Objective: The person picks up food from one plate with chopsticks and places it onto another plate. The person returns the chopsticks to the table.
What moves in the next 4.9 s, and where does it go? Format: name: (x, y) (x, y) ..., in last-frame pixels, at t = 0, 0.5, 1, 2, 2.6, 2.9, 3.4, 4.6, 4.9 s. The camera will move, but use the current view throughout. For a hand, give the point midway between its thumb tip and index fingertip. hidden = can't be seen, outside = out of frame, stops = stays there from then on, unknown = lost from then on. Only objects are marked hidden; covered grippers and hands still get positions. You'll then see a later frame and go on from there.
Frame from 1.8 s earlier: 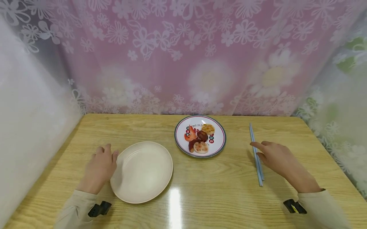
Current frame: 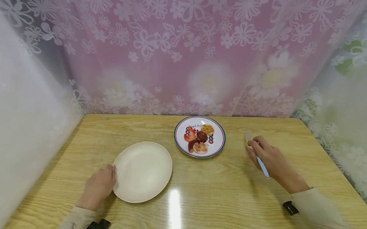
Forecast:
pair of light blue chopsticks: (257, 156) (254, 149) (252, 147) (239, 136) (224, 127) (225, 127) (231, 131) (217, 142) (217, 143)
right hand: (252, 148) (247, 147) (244, 142) (235, 131) (223, 123) (221, 126) (227, 127) (213, 139) (212, 140)

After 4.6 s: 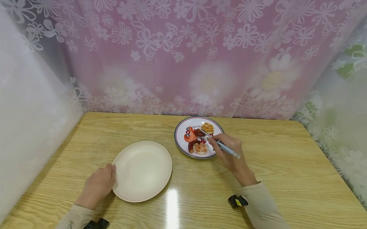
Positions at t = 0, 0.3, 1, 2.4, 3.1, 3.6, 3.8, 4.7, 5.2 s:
pair of light blue chopsticks: (218, 143) (217, 145) (220, 145) (217, 146) (215, 148) (213, 149) (212, 150) (203, 159) (190, 170)
brown shiitake mushroom: (200, 133) (201, 132) (203, 131) (199, 131) (196, 133) (193, 132) (192, 132) (181, 138) (168, 147)
right hand: (213, 140) (213, 142) (215, 141) (214, 144) (211, 145) (209, 146) (208, 148) (196, 155) (183, 166)

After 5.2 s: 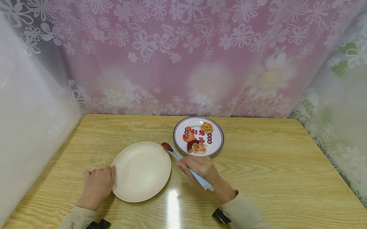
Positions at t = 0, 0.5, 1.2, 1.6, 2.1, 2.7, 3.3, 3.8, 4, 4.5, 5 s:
pair of light blue chopsticks: (189, 169) (185, 172) (169, 183) (156, 196) (151, 203) (164, 192) (199, 151) (225, 134) stops
brown shiitake mushroom: (167, 147) (162, 149) (148, 161) (136, 171) (132, 180) stops
right hand: (182, 165) (177, 169) (163, 184) (151, 197) (145, 205) (157, 187) (192, 146) (221, 128) (224, 128) stops

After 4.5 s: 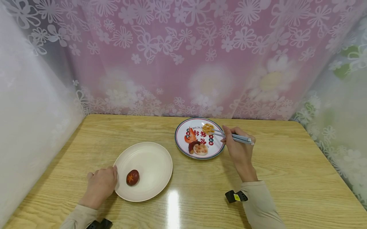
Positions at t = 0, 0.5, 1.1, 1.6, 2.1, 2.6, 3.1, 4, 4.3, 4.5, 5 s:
pair of light blue chopsticks: (228, 135) (227, 136) (225, 138) (225, 138) (226, 138) (224, 138) (224, 138) (218, 141) (216, 142) (214, 142) (208, 146)
yellow lotus root slice: (208, 129) (208, 130) (208, 129) (208, 127) (206, 127) (204, 127) (204, 127) (198, 128) (195, 128) (194, 129) (187, 132)
right hand: (227, 131) (227, 132) (224, 135) (224, 135) (224, 134) (223, 134) (222, 134) (215, 137) (212, 138) (211, 139) (205, 144)

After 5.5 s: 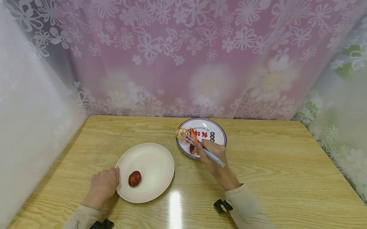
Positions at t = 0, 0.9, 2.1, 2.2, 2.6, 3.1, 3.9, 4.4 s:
pair of light blue chopsticks: (202, 150) (196, 154) (175, 171) (174, 171) (172, 171) (172, 172) (198, 151) (222, 141)
yellow lotus root slice: (182, 134) (173, 137) (152, 155) (150, 156) (146, 159) stops
right hand: (199, 147) (192, 152) (169, 170) (168, 171) (164, 173) (164, 173) (189, 149) (213, 138)

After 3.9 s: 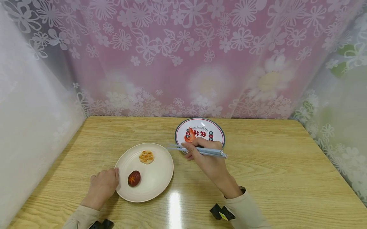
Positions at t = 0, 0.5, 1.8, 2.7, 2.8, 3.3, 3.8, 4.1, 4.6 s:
pair of light blue chopsticks: (196, 150) (220, 141) (224, 142) (220, 141) (220, 141) (225, 138) (226, 137) (225, 138) (216, 142)
pale pinkish lotus root slice: (200, 149) (200, 149) (200, 149) (201, 145) (200, 145) (204, 139) (202, 134) (200, 134) (191, 137)
right hand: (187, 148) (211, 138) (217, 138) (216, 138) (217, 138) (221, 134) (222, 132) (220, 133) (211, 138)

